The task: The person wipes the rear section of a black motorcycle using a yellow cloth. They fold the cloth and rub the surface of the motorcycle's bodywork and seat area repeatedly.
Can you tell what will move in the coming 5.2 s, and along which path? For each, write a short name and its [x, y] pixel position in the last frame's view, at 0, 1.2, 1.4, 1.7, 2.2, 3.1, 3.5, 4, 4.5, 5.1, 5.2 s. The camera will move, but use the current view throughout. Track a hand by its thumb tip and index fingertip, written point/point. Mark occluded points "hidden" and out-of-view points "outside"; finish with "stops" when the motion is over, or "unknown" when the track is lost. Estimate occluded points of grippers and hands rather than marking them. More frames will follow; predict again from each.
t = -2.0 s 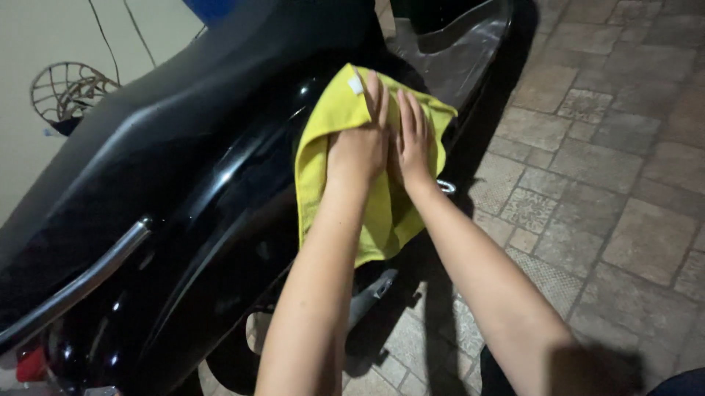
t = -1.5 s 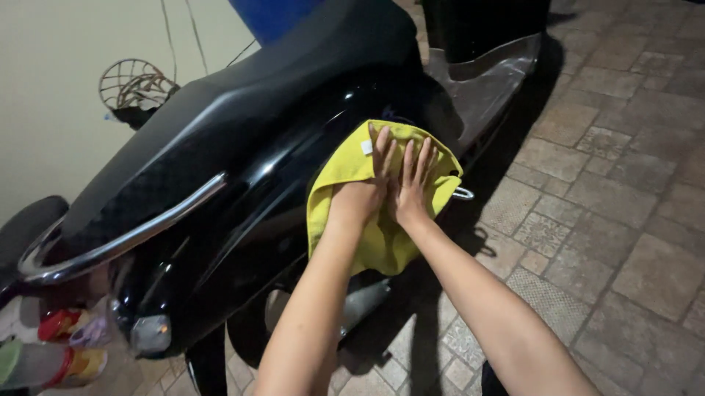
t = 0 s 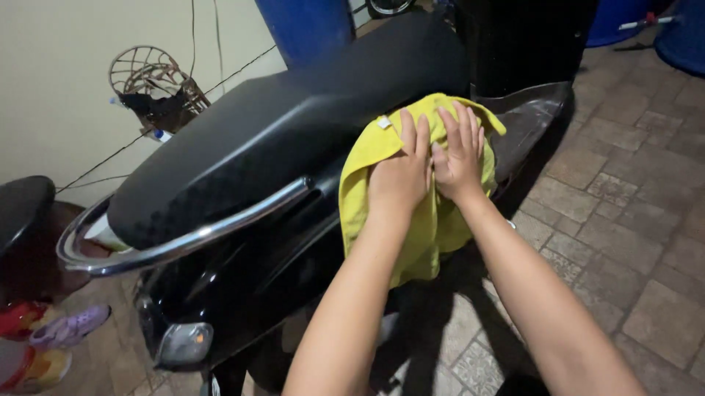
yellow cloth: [419, 187] [329, 263] [289, 275] [250, 293] [272, 275] [270, 313] [249, 320] [266, 273] [301, 249] [338, 247] [337, 258]
left hand: [429, 160]/[422, 115] [322, 252]/[308, 213] [283, 270]/[252, 236] [227, 293]/[187, 264] [235, 267]/[192, 243] [247, 319]/[221, 286] [209, 326]/[175, 292] [231, 258]/[194, 229] [275, 232]/[238, 217] [338, 241]/[309, 207] [333, 254]/[307, 221]
right hand: [434, 145]/[441, 109] [321, 230]/[329, 185] [285, 243]/[282, 200] [234, 270]/[219, 233] [246, 253]/[248, 214] [265, 291]/[260, 250] [218, 309]/[197, 274] [230, 261]/[244, 223] [284, 224]/[279, 182] [339, 233]/[345, 182] [340, 241]/[348, 193]

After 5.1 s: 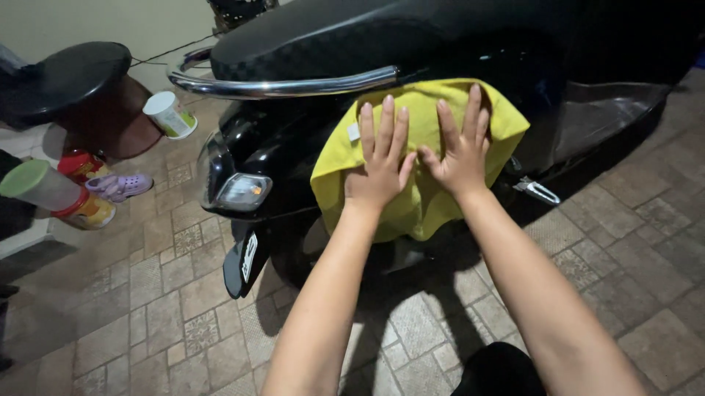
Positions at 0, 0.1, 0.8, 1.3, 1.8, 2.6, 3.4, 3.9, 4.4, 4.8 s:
yellow cloth: [414, 157] [410, 167] [362, 155] [397, 141] [392, 164] [339, 182] [398, 144] [430, 136] [442, 135] [455, 132]
left hand: [417, 151]/[407, 108] [409, 161]/[403, 119] [351, 158]/[314, 117] [398, 127]/[366, 97] [397, 157]/[388, 117] [327, 167]/[297, 134] [400, 123]/[385, 83] [443, 116]/[432, 71] [466, 113]/[464, 66] [480, 108]/[483, 61]
right hand: [416, 148]/[438, 100] [412, 158]/[436, 113] [361, 146]/[371, 99] [405, 116]/[422, 71] [404, 150]/[429, 103] [330, 164]/[342, 118] [397, 123]/[411, 74] [441, 119]/[461, 73] [458, 120]/[481, 72] [474, 113]/[500, 70]

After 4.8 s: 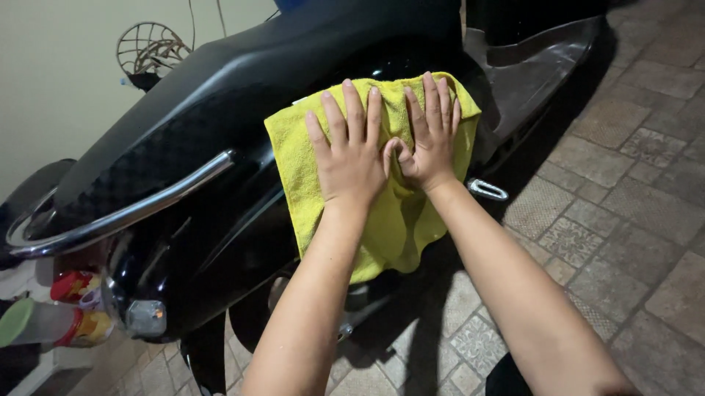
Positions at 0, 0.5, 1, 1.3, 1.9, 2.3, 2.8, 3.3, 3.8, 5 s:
yellow cloth: [377, 176] [394, 166] [410, 162] [417, 162] [408, 169] [369, 200] [302, 252] [257, 278] [248, 280] [351, 213]
left hand: [396, 139]/[376, 90] [421, 136]/[407, 88] [445, 136]/[437, 83] [448, 138]/[449, 89] [425, 142]/[419, 89] [369, 184]/[354, 138] [297, 251]/[271, 214] [240, 277]/[193, 248] [227, 275]/[175, 251] [352, 200]/[311, 162]
right hand: [392, 146]/[406, 88] [420, 136]/[439, 92] [442, 138]/[463, 99] [447, 138]/[468, 103] [430, 136]/[455, 93] [374, 162]/[389, 104] [302, 226]/[298, 170] [242, 259]/[222, 216] [227, 268]/[196, 235] [357, 187]/[368, 115]

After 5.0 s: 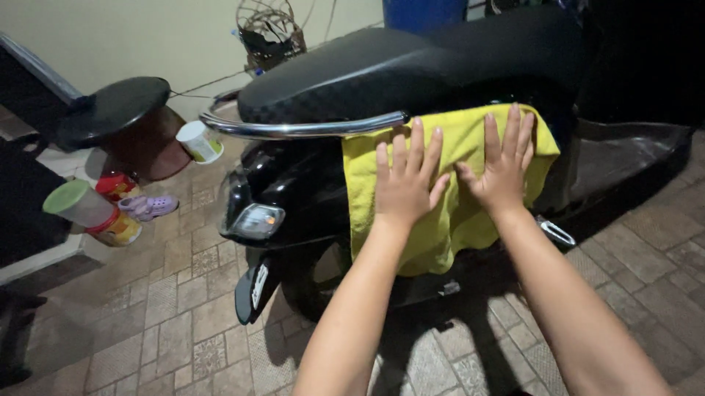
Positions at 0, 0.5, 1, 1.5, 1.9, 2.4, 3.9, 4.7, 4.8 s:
yellow cloth: [444, 185] [376, 216] [365, 194] [397, 178] [435, 163] [455, 169] [407, 181] [446, 176] [441, 185]
left hand: [449, 175]/[439, 131] [369, 213]/[350, 176] [346, 187]/[316, 155] [386, 165]/[361, 134] [432, 150]/[409, 110] [467, 159]/[459, 115] [397, 171]/[366, 135] [462, 166]/[466, 126] [459, 172]/[464, 134]
right hand: [454, 167]/[487, 114] [376, 204]/[399, 152] [365, 179]/[378, 133] [395, 155]/[408, 108] [443, 140]/[458, 91] [479, 140]/[506, 94] [405, 157]/[419, 109] [470, 154]/[500, 117] [461, 165]/[494, 129]

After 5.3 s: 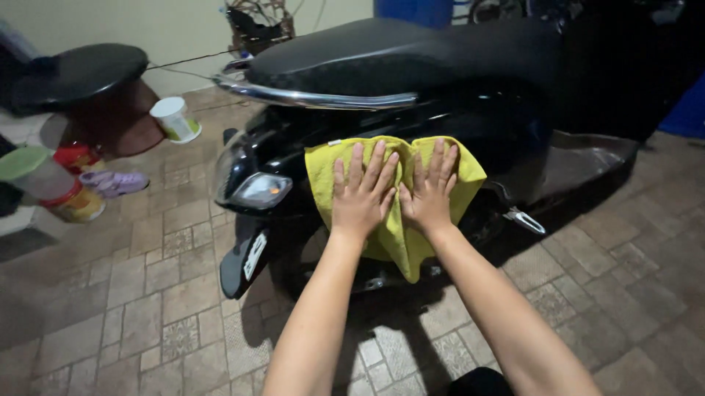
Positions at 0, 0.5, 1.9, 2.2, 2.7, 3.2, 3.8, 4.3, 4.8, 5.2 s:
yellow cloth: [395, 200] [361, 190] [373, 173] [368, 185] [373, 169] [412, 152] [447, 136] [458, 128] [469, 134] [461, 156]
left hand: [399, 188]/[399, 154] [346, 182]/[334, 146] [368, 158]/[355, 123] [363, 167]/[349, 132] [362, 152]/[343, 117] [410, 133]/[398, 99] [453, 117]/[450, 76] [468, 110]/[469, 69] [488, 113]/[493, 73] [486, 136]/[499, 99]
right hand: [399, 185]/[415, 150] [352, 171]/[362, 129] [381, 145]/[398, 105] [369, 160]/[384, 122] [370, 152]/[384, 111] [410, 129]/[424, 89] [454, 109]/[470, 76] [471, 102]/[489, 71] [489, 109]/[515, 79] [488, 133]/[518, 110]

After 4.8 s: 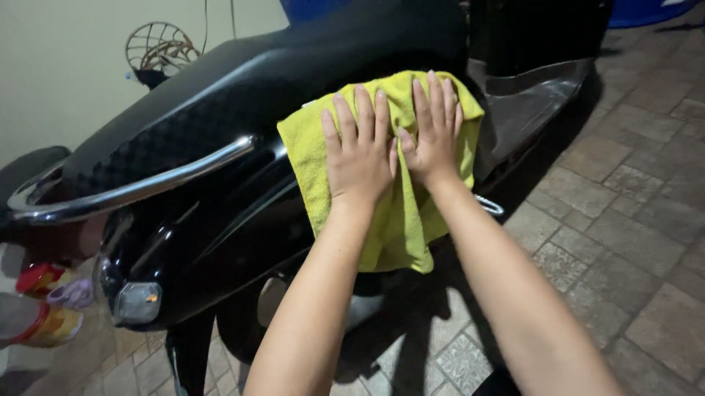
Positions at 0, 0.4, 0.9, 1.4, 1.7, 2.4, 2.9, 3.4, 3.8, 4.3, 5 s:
yellow cloth: [386, 169] [389, 193] [375, 217] [368, 196] [373, 179] [390, 168] [394, 191] [366, 210] [362, 207] [376, 170] [382, 191]
left hand: [398, 138]/[381, 92] [408, 163]/[402, 119] [386, 194]/[389, 154] [372, 170]/[365, 119] [377, 154]/[373, 104] [402, 138]/[393, 88] [412, 177]/[414, 128] [375, 205]/[379, 153] [370, 193]/[371, 135] [407, 147]/[381, 89] [402, 176]/[400, 131]
right hand: [399, 131]/[417, 84] [414, 152]/[438, 114] [392, 184]/[418, 144] [375, 160]/[390, 111] [382, 142]/[396, 93] [405, 120]/[418, 80] [416, 162]/[440, 125] [385, 189]/[407, 147] [374, 179]/[391, 126] [389, 132]/[406, 86] [399, 161]/[432, 114]

